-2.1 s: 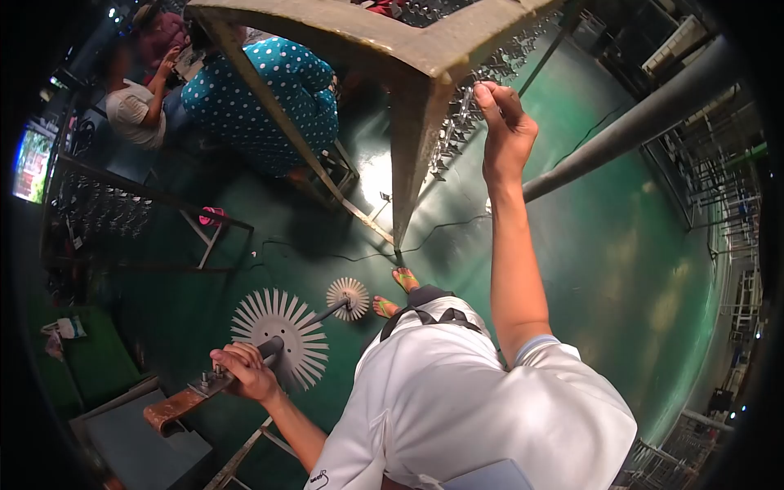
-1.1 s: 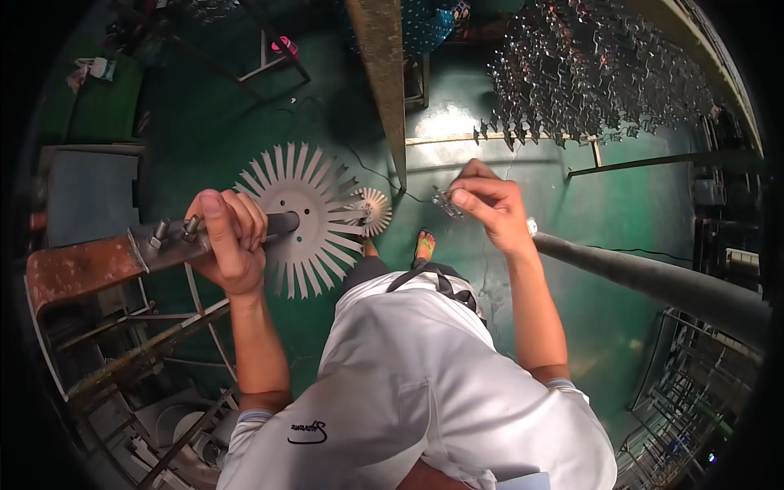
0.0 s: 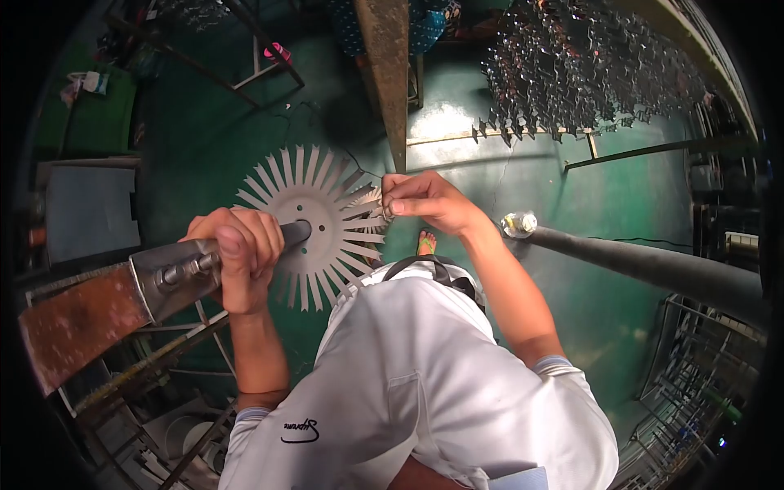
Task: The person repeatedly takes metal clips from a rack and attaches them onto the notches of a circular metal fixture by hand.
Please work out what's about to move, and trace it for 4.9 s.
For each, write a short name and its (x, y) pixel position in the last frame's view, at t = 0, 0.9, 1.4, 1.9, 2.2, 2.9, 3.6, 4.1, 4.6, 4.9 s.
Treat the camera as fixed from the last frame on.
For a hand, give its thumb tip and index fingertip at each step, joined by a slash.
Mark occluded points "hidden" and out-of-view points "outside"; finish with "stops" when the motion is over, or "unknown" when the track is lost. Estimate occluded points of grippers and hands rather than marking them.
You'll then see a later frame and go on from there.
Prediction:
circular notched metal fixture with hook handle: (306, 228) (318, 234) (312, 240) (304, 240) (296, 242) (274, 227) (268, 215) (265, 208) (266, 203) (270, 209)
string of metal clips: (381, 207) (388, 212) (388, 211) (399, 234) (396, 231) (375, 219) (354, 202) (349, 191) (328, 181) (335, 192)
string of metal clips: hidden hidden hidden hidden hidden hidden outside (519, 19) (450, 129) (411, 194)
left hand: (218, 231)/(246, 261) (218, 220)/(244, 258) (222, 223)/(245, 257) (208, 211)/(237, 249) (208, 205)/(231, 241) (206, 193)/(224, 227) (197, 179)/(220, 217) (195, 175)/(218, 213) (194, 176)/(222, 214) (184, 181)/(219, 219)
right hand: (395, 211)/(381, 213) (399, 220)/(388, 221) (391, 223)/(385, 222) (407, 201)/(399, 189) (584, 29)/(594, 19) unknown

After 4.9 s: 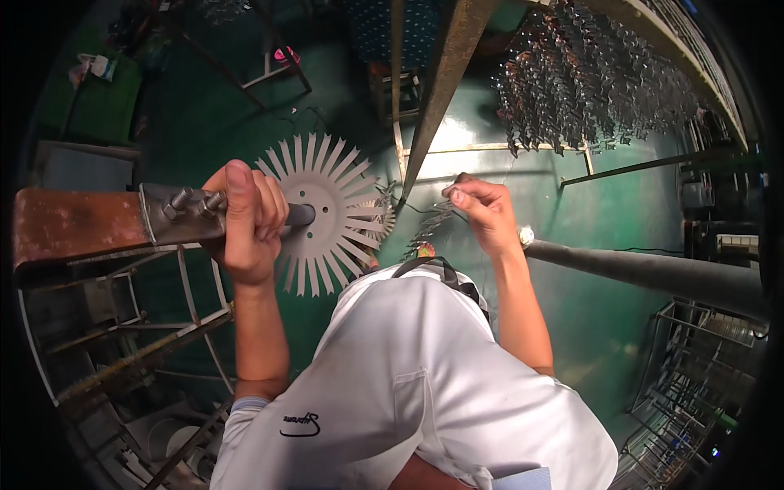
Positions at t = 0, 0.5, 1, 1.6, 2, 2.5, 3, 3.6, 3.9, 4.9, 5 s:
circular notched metal fixture with hook handle: (311, 214) (327, 218) (326, 215) (325, 212) (329, 220) (316, 221) (302, 205) (334, 170) (343, 156) (329, 153) (323, 156)
string of metal clips: (383, 203) (402, 203) hidden hidden hidden hidden hidden hidden hidden hidden hidden
string of metal clips: (431, 223) (399, 224) (388, 219) (392, 209) hidden hidden hidden hidden hidden hidden hidden
string of metal clips: hidden hidden hidden hidden hidden hidden hidden outside outside (492, 45) (482, 68)
right hand: (453, 196)/(446, 192) (407, 224)/(401, 218) (401, 221)/(397, 216) (407, 206)/(402, 192) (550, 81)/(551, 68) (623, 65)/(625, 62) (593, 70)/(597, 67) outside outside outside (522, 10)/(524, 6)

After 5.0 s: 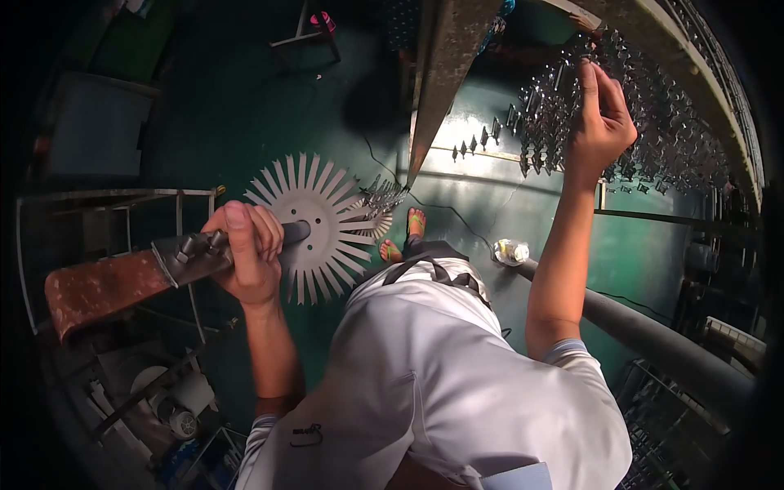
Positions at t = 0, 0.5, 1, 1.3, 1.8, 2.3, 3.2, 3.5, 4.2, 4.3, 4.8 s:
circular notched metal fixture with hook handle: (305, 229) (295, 253) (308, 281) (304, 296) (299, 284) (299, 267) (291, 254) (287, 250) (307, 243) (301, 245) (294, 259)
string of metal clips: (514, 116) (445, 216) (391, 226) (382, 230) (384, 227) (389, 233) hidden hidden hidden hidden hidden
string of metal clips: hidden hidden hidden hidden hidden hidden (571, 82) (562, 82) (545, 102) (527, 117) (432, 218)
left hand: (225, 207)/(249, 248) (218, 222)/(240, 259) (170, 279)/(229, 301) (187, 276)/(233, 303) (181, 264)/(233, 291) (190, 253)/(226, 274) (185, 238)/(225, 270) (185, 235)/(225, 265) (182, 241)/(231, 269) stops
right hand: (583, 69)/(586, 63) (467, 204)/(466, 195) (407, 244)/(406, 237) (395, 247)/(393, 241) (394, 248)/(390, 239) (417, 232)/(415, 217) unknown

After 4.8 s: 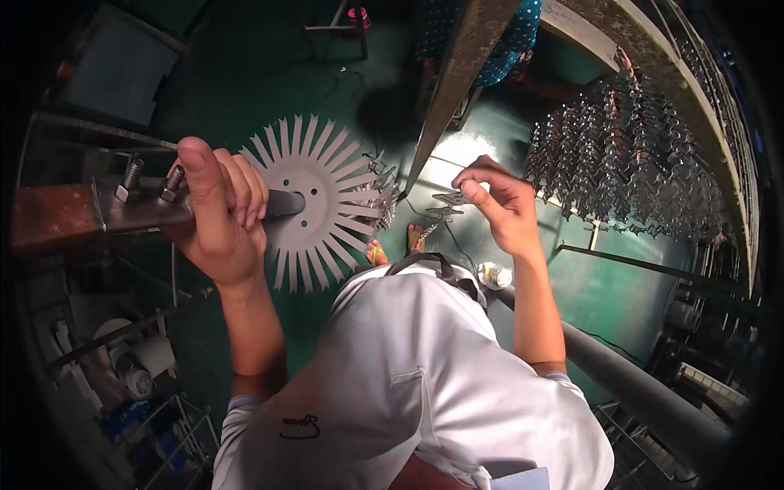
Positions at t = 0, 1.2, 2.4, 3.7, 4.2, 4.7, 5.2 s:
circular notched metal fixture with hook handle: (301, 202) (314, 192) (304, 200) (300, 193) (297, 191) (309, 194) (311, 202)
string of metal clips: (442, 211) (426, 194) hidden hidden hidden hidden hidden
string of metal clips: hidden hidden hidden (415, 228) (377, 214) (403, 200) hidden
left hand: (180, 143)/(220, 205) (187, 152)/(223, 201) (193, 153)/(221, 198) (179, 145)/(224, 201) (180, 136)/(224, 197) (181, 147)/(222, 203) (182, 148)/(221, 206)
right hand: (464, 187)/(456, 185) (433, 200)/(432, 185) unknown

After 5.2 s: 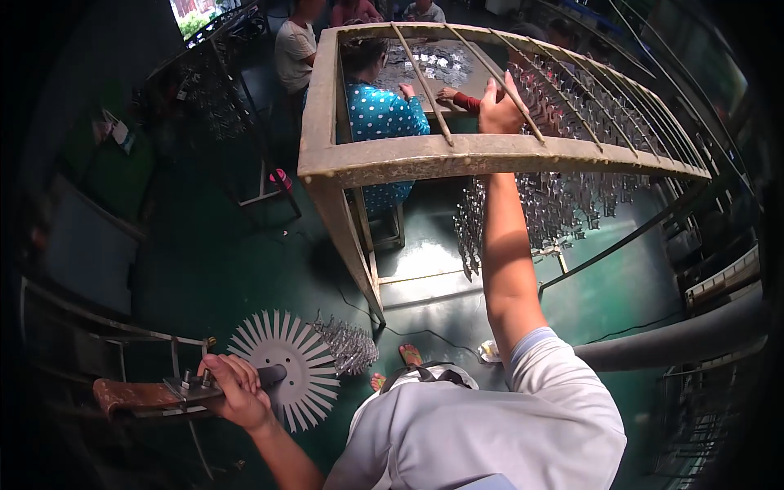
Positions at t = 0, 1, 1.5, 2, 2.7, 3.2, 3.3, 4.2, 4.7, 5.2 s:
circular notched metal fixture with hook handle: (282, 370) (280, 367) (279, 364) (269, 369) (269, 372) (272, 371) (274, 370) (282, 367) (278, 360) (274, 355)
string of metal clips: hidden (460, 199) (420, 238) (372, 344) (336, 364) (333, 363) (334, 361) hidden hidden hidden
left hand: (201, 357)/(233, 384) (206, 357)/(233, 379) (203, 356)/(235, 381) (199, 354)/(235, 379) (204, 349)/(234, 375) (208, 351)/(240, 373) (208, 352)/(240, 371) (217, 349)/(236, 375) (216, 342)/(230, 366) (216, 341)/(232, 361)
right hand: (491, 82)/(507, 74) (483, 68)/(486, 66) (452, 189)/(449, 181) (383, 326)/(377, 322) (346, 365)/(340, 362) (341, 367)/(338, 360) (342, 368)/(340, 359) (510, 64)/(522, 63) (506, 47)/(512, 46) (480, 158)/(478, 158)

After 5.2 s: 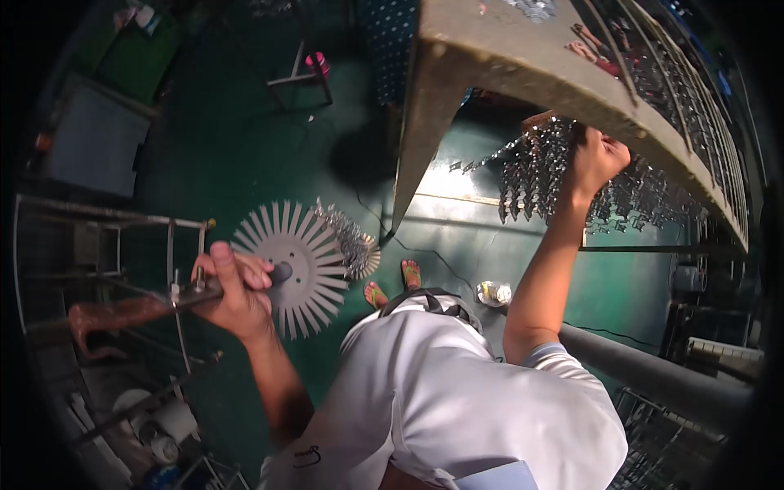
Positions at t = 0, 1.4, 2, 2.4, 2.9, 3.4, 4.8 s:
circular notched metal fixture with hook handle: (287, 269) (277, 312) (298, 295) (307, 304) (300, 302) (296, 296) (290, 312)
string of metal clips: (511, 148) (358, 288) (370, 297) hidden hidden hidden hidden
string of metal clips: hidden hidden hidden hidden (560, 153) (554, 147) (367, 293)
left hand: (211, 244)/(230, 272) (212, 260)/(228, 303) (216, 269)/(240, 281) (215, 265)/(241, 293) (215, 267)/(241, 297) (214, 263)/(236, 295) (203, 268)/(239, 307)
right hand: (591, 108)/(587, 106) (370, 290)/(363, 285) (376, 292)/(375, 283) (603, 85)/(611, 82) (655, 46)/(658, 48) (632, 24)/(628, 19) (379, 296)/(372, 290)

